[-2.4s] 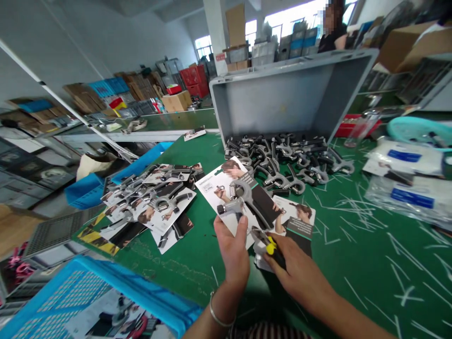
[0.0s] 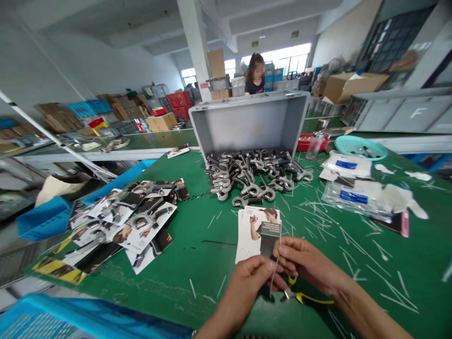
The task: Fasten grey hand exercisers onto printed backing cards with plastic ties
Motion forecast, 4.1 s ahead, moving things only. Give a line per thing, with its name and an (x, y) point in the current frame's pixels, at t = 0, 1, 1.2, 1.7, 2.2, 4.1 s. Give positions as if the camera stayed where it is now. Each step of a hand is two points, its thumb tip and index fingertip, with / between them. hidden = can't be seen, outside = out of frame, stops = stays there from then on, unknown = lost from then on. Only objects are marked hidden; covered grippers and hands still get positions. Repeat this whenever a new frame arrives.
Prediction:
printed backing card: (259, 235) (259, 235) (259, 235) (259, 235) (245, 243) hidden
white plastic tie: (273, 275) hidden hidden hidden (243, 270) hidden
white plastic tie: hidden hidden hidden hidden (312, 191) (242, 234)

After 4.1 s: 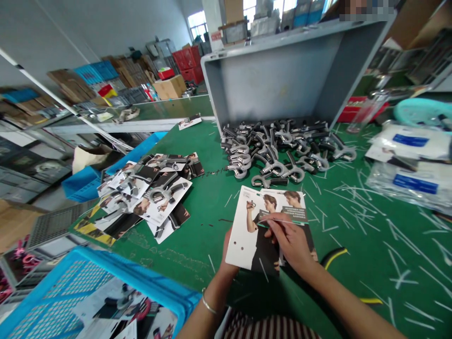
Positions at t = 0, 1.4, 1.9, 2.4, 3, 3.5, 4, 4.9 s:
printed backing card: hidden hidden hidden (253, 232) (266, 232) (273, 230) (281, 228) (281, 228)
white plastic tie: (268, 222) (266, 224) (260, 227) (261, 234) hidden hidden hidden hidden
white plastic tie: hidden hidden hidden hidden hidden (361, 180) (298, 240) (272, 249)
right hand: (270, 222)/(263, 220) (265, 226)/(261, 225) (267, 227)/(257, 227) (258, 235)/(255, 235) (339, 202)/(334, 202) (350, 184)/(348, 184) (307, 254)/(290, 234) (277, 244)/(277, 244)

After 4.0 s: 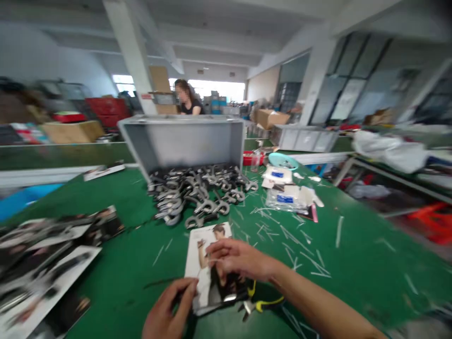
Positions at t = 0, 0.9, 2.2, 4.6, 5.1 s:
printed backing card: (212, 266) (212, 266) (205, 288) (214, 276) (214, 276)
white plastic tie: (210, 266) (200, 289) (214, 271) hidden hidden
left hand: (196, 290)/(198, 291) (196, 291)/(200, 297) (180, 270)/(186, 274) (167, 289)/(175, 278) unknown
right hand: (215, 276)/(206, 265) (199, 281)/(201, 282) (197, 272)/(192, 274) unknown

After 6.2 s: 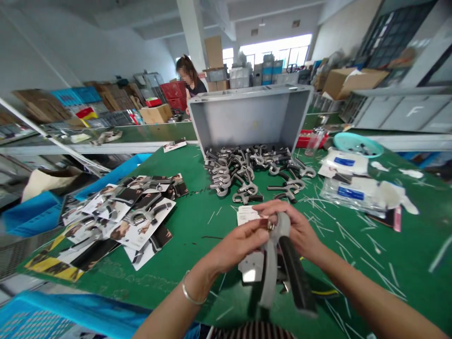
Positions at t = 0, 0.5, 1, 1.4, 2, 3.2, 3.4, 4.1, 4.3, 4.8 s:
printed backing card: (258, 250) (258, 250) (258, 250) (258, 250) (258, 250) (258, 250) (258, 250) (257, 238) (257, 240) (257, 242)
grey hand exerciser with black grip: (280, 250) (258, 232) (260, 242) (261, 242) (263, 243) (262, 243) (261, 244) (259, 236) (259, 244) (254, 242)
left hand: (267, 232)/(276, 225) (253, 213)/(250, 210) (251, 223)/(255, 221) (261, 230)/(264, 230) (262, 236)/(267, 235) (262, 243)/(266, 242) (259, 233)/(261, 237) (270, 264)/(270, 262) (267, 274)/(247, 248) (241, 261)/(244, 260)
right hand: (275, 217)/(266, 214) (268, 232)/(265, 219) (272, 254)/(267, 241) (265, 242)/(264, 245) (264, 242)/(264, 246) (263, 242)/(264, 245) (264, 241)/(262, 238) (264, 234)/(261, 231) (270, 252)/(267, 254) (259, 261)/(260, 267)

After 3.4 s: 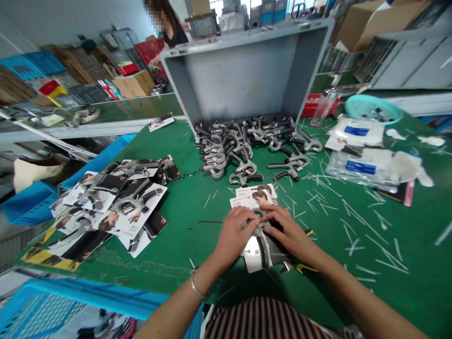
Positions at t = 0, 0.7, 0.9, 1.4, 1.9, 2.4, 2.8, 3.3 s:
printed backing card: (260, 234) (257, 223) (257, 226) (257, 228) (257, 228) (259, 233) stops
grey hand exerciser with black grip: (262, 232) (259, 222) (260, 231) (254, 228) (255, 229) (259, 230) stops
left hand: (260, 219)/(261, 223) (272, 251)/(272, 248) (268, 262)/(246, 235) (240, 250)/(244, 247) (248, 249)/(252, 247) (253, 250)/(256, 250) (257, 252)/(259, 251) (260, 259)/(262, 261)
right hand: (265, 227)/(262, 223) (265, 220)/(262, 216) (272, 239)/(269, 240) (259, 248)/(260, 253) (258, 259)/(256, 262) (263, 248)/(265, 249) (264, 251)/(269, 254) (265, 256)/(266, 256)

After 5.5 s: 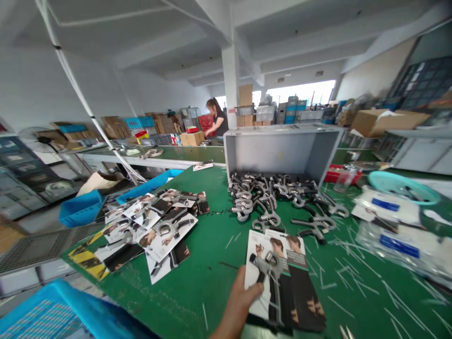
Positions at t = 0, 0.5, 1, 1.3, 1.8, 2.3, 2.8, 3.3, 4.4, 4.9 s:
yellow and black cutting pliers: hidden (302, 298) (290, 289) (292, 285) (291, 285) (293, 284) (292, 285) (294, 310) hidden hidden
printed backing card: (268, 277) (263, 275) (265, 279) (264, 278) (265, 278) (264, 278) (266, 278) (247, 235) (245, 239) (215, 228)
grey hand exerciser with black grip: (270, 272) (267, 271) (268, 274) (267, 274) (268, 273) (267, 273) (269, 275) (249, 232) (244, 237) (214, 227)
left hand: (263, 283)/(259, 267) (258, 281)/(256, 268) (260, 286)/(258, 270) (260, 285)/(257, 269) (259, 284)/(257, 269) (259, 285)/(257, 270) (261, 282)/(259, 270) (244, 246)/(240, 241) (243, 252)/(236, 245) (217, 234)/(212, 234)

